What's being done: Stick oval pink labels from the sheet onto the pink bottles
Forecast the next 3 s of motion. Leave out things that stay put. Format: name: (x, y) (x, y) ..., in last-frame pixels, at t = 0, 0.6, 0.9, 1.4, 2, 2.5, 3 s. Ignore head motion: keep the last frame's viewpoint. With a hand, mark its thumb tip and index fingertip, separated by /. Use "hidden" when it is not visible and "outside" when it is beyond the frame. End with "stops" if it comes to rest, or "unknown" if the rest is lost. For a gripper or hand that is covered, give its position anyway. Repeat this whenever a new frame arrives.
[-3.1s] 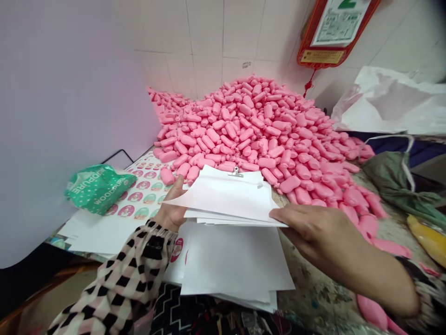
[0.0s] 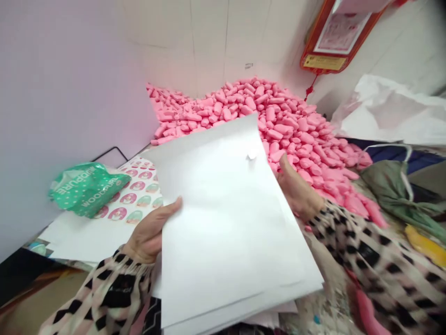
loose bundle of blank white backing sheets: (226, 223) (239, 276) (242, 232) (248, 229) (303, 274) (309, 318) (266, 308)
left hand: (189, 204)/(202, 202) (194, 226)/(207, 215) (195, 214)/(200, 183) (108, 209)/(174, 174) (160, 302)/(199, 222) (207, 324)/(234, 257) (227, 317)/(243, 291)
right hand: (267, 164)/(248, 178) (275, 221)/(259, 198) (304, 214)/(287, 174) (331, 214)/(302, 169) (367, 251)/(300, 204) (384, 280)/(323, 233) (297, 257)/(270, 231)

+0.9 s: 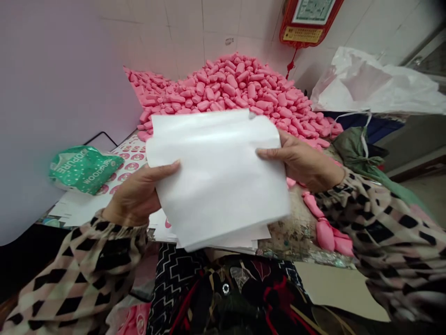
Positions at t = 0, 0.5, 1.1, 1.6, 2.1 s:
loose bundle of blank white backing sheets: (220, 177) (219, 164) (257, 188) (255, 204) (241, 228)
left hand: (181, 165)/(185, 147) (116, 140)/(159, 131) (161, 208)/(185, 171) (194, 220)/(213, 191) (214, 236)/(227, 225)
right hand: (260, 154)/(252, 131) (274, 148)/(260, 123) (289, 161)/(257, 146) (287, 165)/(264, 155) (261, 191)/(245, 180)

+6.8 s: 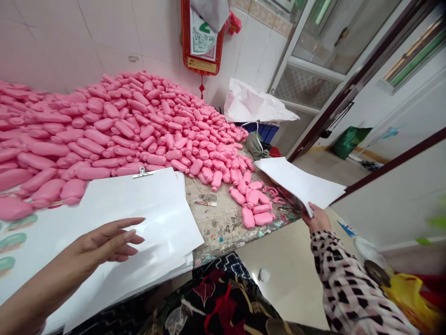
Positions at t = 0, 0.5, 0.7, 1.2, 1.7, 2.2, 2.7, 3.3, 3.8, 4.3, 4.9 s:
loose bundle of blank white backing sheets: hidden hidden (284, 184) (226, 161) stops
metal bulldog clip: (143, 173) (143, 173) (143, 173) (143, 173) (143, 173) (143, 173) (143, 173) (141, 174) (142, 176) (143, 176) (134, 170)
left hand: (133, 230)/(140, 222) (117, 249)/(129, 237) (120, 251)/(129, 240) (74, 273)/(88, 257) (24, 328)/(38, 305) (79, 330)/(75, 296) (66, 331)/(66, 295) (90, 317)/(99, 285) (84, 322)/(91, 280) (93, 321)/(93, 280) (95, 323)/(93, 283)

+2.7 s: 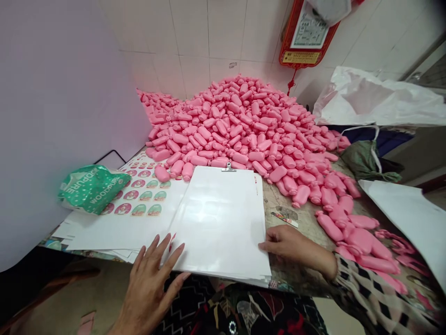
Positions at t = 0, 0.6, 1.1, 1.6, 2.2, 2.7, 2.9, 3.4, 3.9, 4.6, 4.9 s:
stack of oval pink label sheets: (222, 221) (222, 221) (222, 221) (222, 221) (220, 223) (213, 224) (209, 228) (212, 224) (209, 228) (220, 222) (222, 224)
metal bulldog clip: (229, 167) (229, 168) (228, 169) (229, 169) (228, 164) (234, 176) (235, 182) (243, 174) (233, 175) (230, 160) (229, 168)
left hand: (181, 272)/(185, 248) (193, 272)/(201, 252) (189, 272)/(196, 244) (191, 274)/(195, 244) (192, 276)/(195, 246) (176, 220)/(157, 191) (194, 189)/(184, 163) (202, 189)/(208, 185) (201, 190)/(204, 187) (197, 193)/(197, 187) (194, 205)/(192, 191)
right hand: (260, 243)/(271, 249) (232, 162)/(233, 165) (227, 163)/(229, 166) (226, 166)/(229, 166) (227, 170)/(226, 164) (241, 180)/(231, 173) (245, 185)/(232, 177) (244, 184)/(237, 173) (236, 182)/(230, 173) (240, 168)/(244, 171) (237, 174)/(240, 174)

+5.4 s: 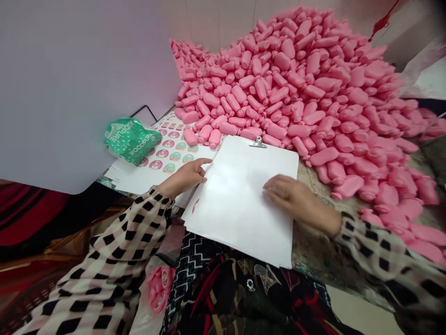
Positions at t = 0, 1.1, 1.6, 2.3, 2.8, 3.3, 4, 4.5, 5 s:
small flat blade: (320, 204) (320, 204) (320, 204) (316, 199) (342, 202) outside outside (413, 218) (387, 212)
pink plastic bottle: hidden hidden hidden hidden hidden (407, 283) (337, 237) stops
pink plastic bottle: hidden hidden hidden hidden hidden (384, 263) (308, 217) stops
pink plastic bottle: hidden hidden hidden hidden hidden (406, 263) (339, 219) stops
left hand: (208, 181)/(214, 162) (213, 156)/(214, 161) (252, 115)/(250, 97) (269, 144)/(268, 129) (265, 179)/(265, 164) (263, 268)/(276, 238) (261, 259)/(274, 233) (262, 258)/(270, 235) (238, 249)/(240, 224)
right hand: (270, 191)/(265, 187) (310, 201)/(297, 184) (309, 112)/(311, 118) (312, 206)/(316, 205) (333, 202)/(333, 203) (430, 246)/(419, 244) outside/(434, 236) (406, 211)/(398, 213) (340, 238)/(338, 232)

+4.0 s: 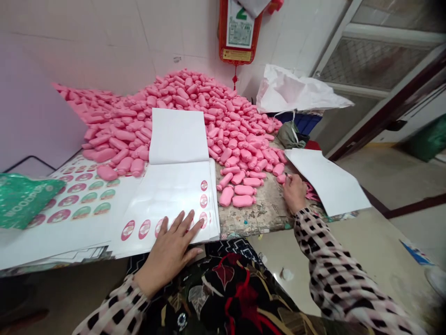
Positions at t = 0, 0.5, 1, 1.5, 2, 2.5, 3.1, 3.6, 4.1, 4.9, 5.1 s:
small flat blade: (286, 176) (270, 172) (255, 174) (236, 177) (213, 181) (212, 177) (209, 178) (208, 179) (208, 181) (204, 180) (205, 180)
pink plastic bottle: (242, 201) (242, 201) (241, 202) (245, 201) (193, 213) (187, 182) (195, 185) stops
left hand: (199, 248)/(203, 221) (198, 246)/(201, 224) (174, 251)/(173, 229) (178, 230)/(184, 217) (205, 210)/(208, 205) (198, 187)/(195, 183) (201, 191)/(197, 186) (200, 186)/(198, 184) (201, 187)/(199, 185) (202, 194)/(200, 185) (202, 195)/(200, 186)
right hand: (285, 177)/(283, 178) (271, 171)/(271, 174) (244, 201)/(246, 199) (246, 205)/(250, 200) (209, 182)/(211, 188) (212, 176)/(213, 181) (212, 177)/(211, 181) (210, 179)/(211, 181) (210, 181)/(211, 184) (206, 180)/(209, 184) (207, 181)/(210, 183)

